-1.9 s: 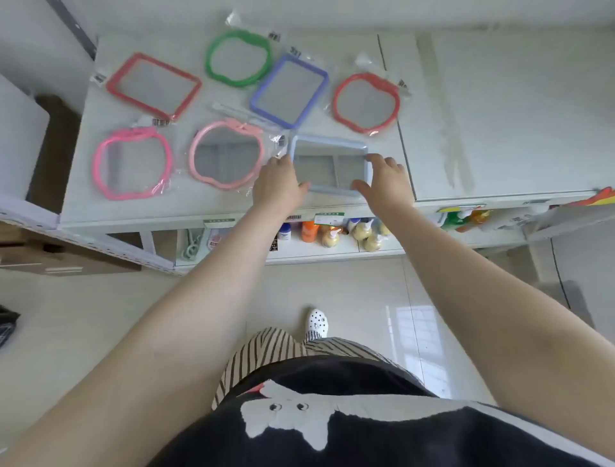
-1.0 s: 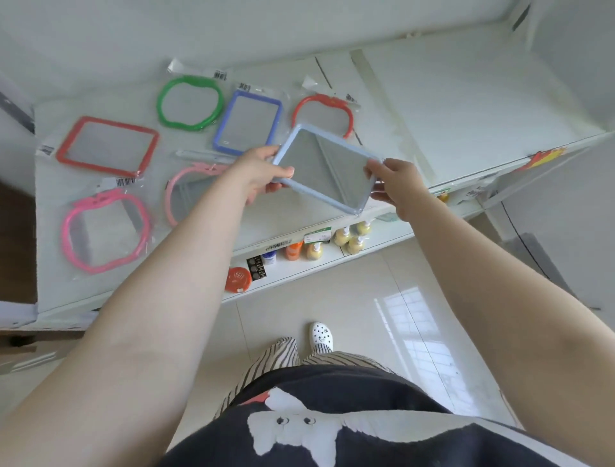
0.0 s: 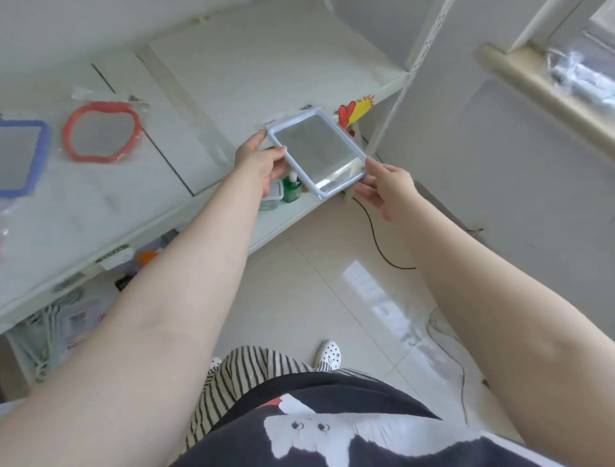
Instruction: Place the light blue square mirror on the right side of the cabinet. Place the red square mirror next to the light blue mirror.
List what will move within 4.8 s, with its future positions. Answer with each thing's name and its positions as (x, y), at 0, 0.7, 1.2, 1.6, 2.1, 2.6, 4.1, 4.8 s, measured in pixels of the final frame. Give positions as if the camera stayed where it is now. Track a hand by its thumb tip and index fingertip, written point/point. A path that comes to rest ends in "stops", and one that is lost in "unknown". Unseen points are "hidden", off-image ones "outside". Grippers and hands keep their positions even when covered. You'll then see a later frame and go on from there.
light blue square mirror: (318, 153) (371, 101) (363, 61) (352, 30) (322, 4) (307, 13) stops
left hand: (286, 154)/(271, 132) (345, 99)/(331, 81) (338, 61)/(323, 46) (334, 33)/(312, 28) (334, 31)/(304, 13) (311, 34)/(298, 18) (288, 115)/(273, 92) (159, 248)/(130, 232)
right hand: (364, 163)/(361, 169) (414, 111)/(409, 120) (402, 69)/(404, 63) (389, 28)/(394, 24) (349, 15)/(354, 8) (330, 19)/(331, 16) (310, 91)/(294, 78) (187, 216)/(163, 202)

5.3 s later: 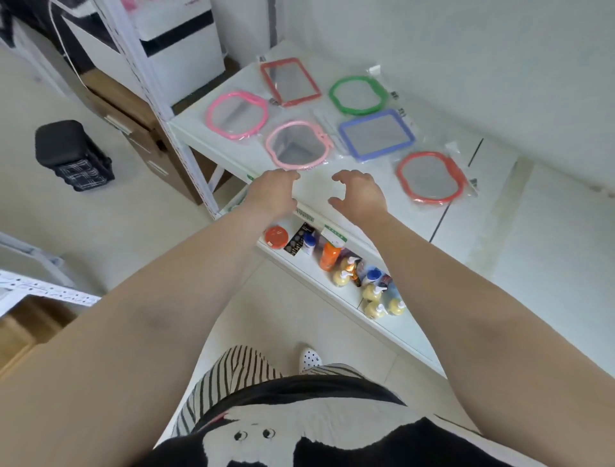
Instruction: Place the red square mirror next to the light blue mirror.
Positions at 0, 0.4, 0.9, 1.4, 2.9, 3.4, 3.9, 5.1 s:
red square mirror: (290, 82) (290, 82) (290, 82) (290, 82) (292, 120) (358, 204) (474, 319) outside
left hand: (289, 196)/(295, 169) (261, 151)/(272, 137) (244, 113)/(252, 110) (263, 92)/(257, 88) (270, 96)/(279, 89) (347, 177)/(363, 160) (457, 282)/(468, 258) outside
right hand: (333, 197)/(335, 175) (305, 163)/(313, 144) (291, 132)/(303, 117) (302, 96)/(313, 84) (295, 144)/(307, 139) (350, 247)/(369, 242) (483, 382)/(502, 376) outside

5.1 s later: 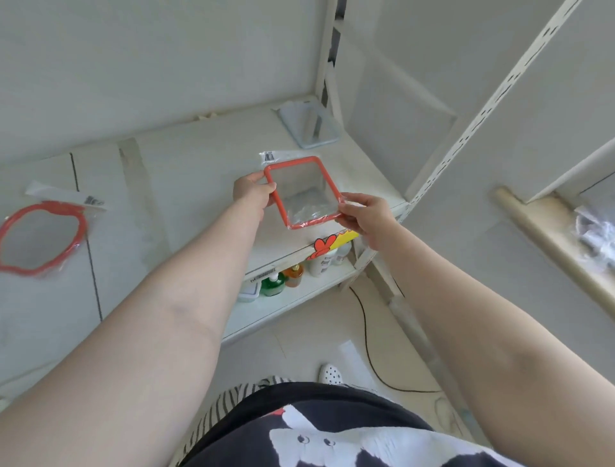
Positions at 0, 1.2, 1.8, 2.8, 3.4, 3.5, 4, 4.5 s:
red square mirror: (305, 192) (275, 171) (265, 153) (268, 138) (267, 138) stops
left hand: (275, 188)/(265, 172) (293, 196)/(250, 166) (281, 173)/(245, 153) (277, 159)/(250, 134) (274, 159)/(247, 138) (276, 157)/(247, 136) (271, 187)/(263, 165) (211, 255)/(204, 229)
right hand: (340, 210)/(339, 199) (303, 179)/(301, 173) (306, 141)/(323, 130) (308, 143)/(320, 138) (310, 144)/(322, 133) (310, 146)/(321, 134) (303, 172)/(300, 159) (254, 235)/(242, 216)

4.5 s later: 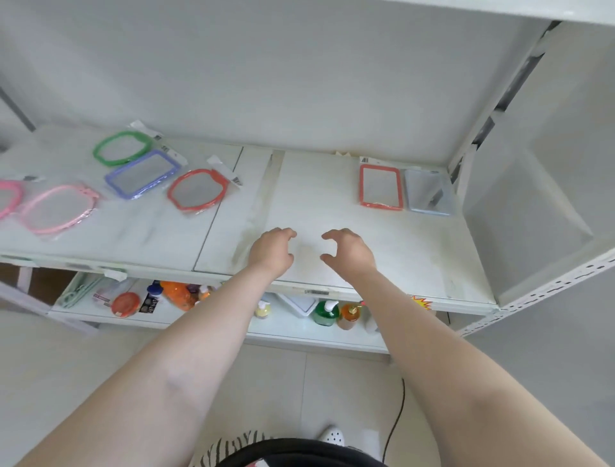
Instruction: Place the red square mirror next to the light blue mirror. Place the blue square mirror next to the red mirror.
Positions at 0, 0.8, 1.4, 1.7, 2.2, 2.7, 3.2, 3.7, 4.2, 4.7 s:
blue square mirror: (142, 173) (142, 173) (142, 173) (142, 173) (142, 173) (147, 175) (144, 174) (119, 189) (105, 258) (183, 365)
left hand: (286, 251)/(292, 230) (54, 289)/(72, 258) (43, 226)/(57, 203) (54, 194)/(72, 182) (66, 177)/(82, 166) (88, 176)/(96, 176) (97, 169)/(86, 168) (60, 182)/(78, 178) (38, 245)/(67, 234) (121, 352)/(148, 335)
right hand: (325, 252)/(324, 234) (118, 281)/(123, 260) (96, 223)/(101, 208) (106, 202)/(114, 187) (103, 198)/(124, 187) (127, 195)/(138, 196) (129, 185)/(129, 186) (79, 205)/(81, 203) (39, 288)/(58, 290) (124, 426)/(132, 434)

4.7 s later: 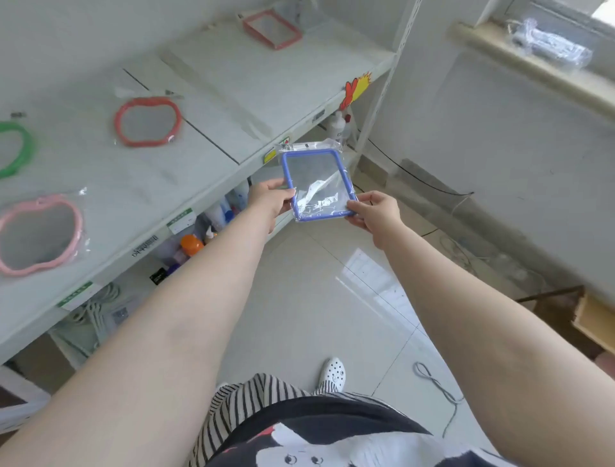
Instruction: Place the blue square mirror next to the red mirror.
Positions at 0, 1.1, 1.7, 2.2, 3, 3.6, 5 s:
blue square mirror: (320, 184) (360, 85) (321, 62) (269, 62) (246, 59) (240, 46) (239, 44)
left hand: (294, 195)/(290, 182) (346, 86)/(339, 82) (318, 66)/(305, 67) (269, 62)/(254, 65) (266, 70)/(232, 58) (256, 57)/(225, 44) (303, 95)/(292, 82)
right hand: (347, 204)/(354, 202) (387, 91)/(394, 88) (352, 55)/(353, 53) (295, 54)/(296, 49) (281, 46)/(277, 40) (278, 39)/(286, 33) (322, 84)/(310, 73)

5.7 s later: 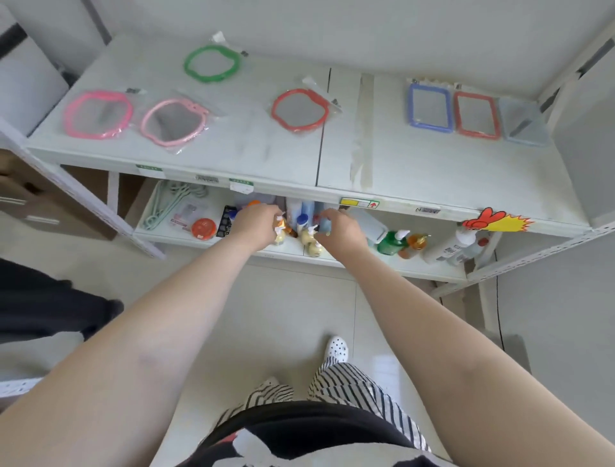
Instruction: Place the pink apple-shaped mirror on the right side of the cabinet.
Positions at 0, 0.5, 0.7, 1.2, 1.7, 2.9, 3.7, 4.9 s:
light pink apple-shaped mirror: (174, 122) (174, 122) (174, 122) (174, 122) (174, 122) (186, 126) (191, 200) (404, 306)
left hand: (274, 229)/(282, 219) (232, 193)/(236, 174) (216, 181)/(221, 161) (157, 154)/(172, 138) (116, 142)/(134, 129) (149, 128)/(152, 123) (150, 194)/(174, 174) (372, 295)/(388, 265)
right hand: (319, 232)/(320, 217) (270, 190)/(271, 171) (260, 177)/(260, 159) (215, 161)/(224, 146) (169, 159)/(183, 147) (183, 139)/(198, 136) (172, 224)/(198, 220) (407, 342)/(422, 350)

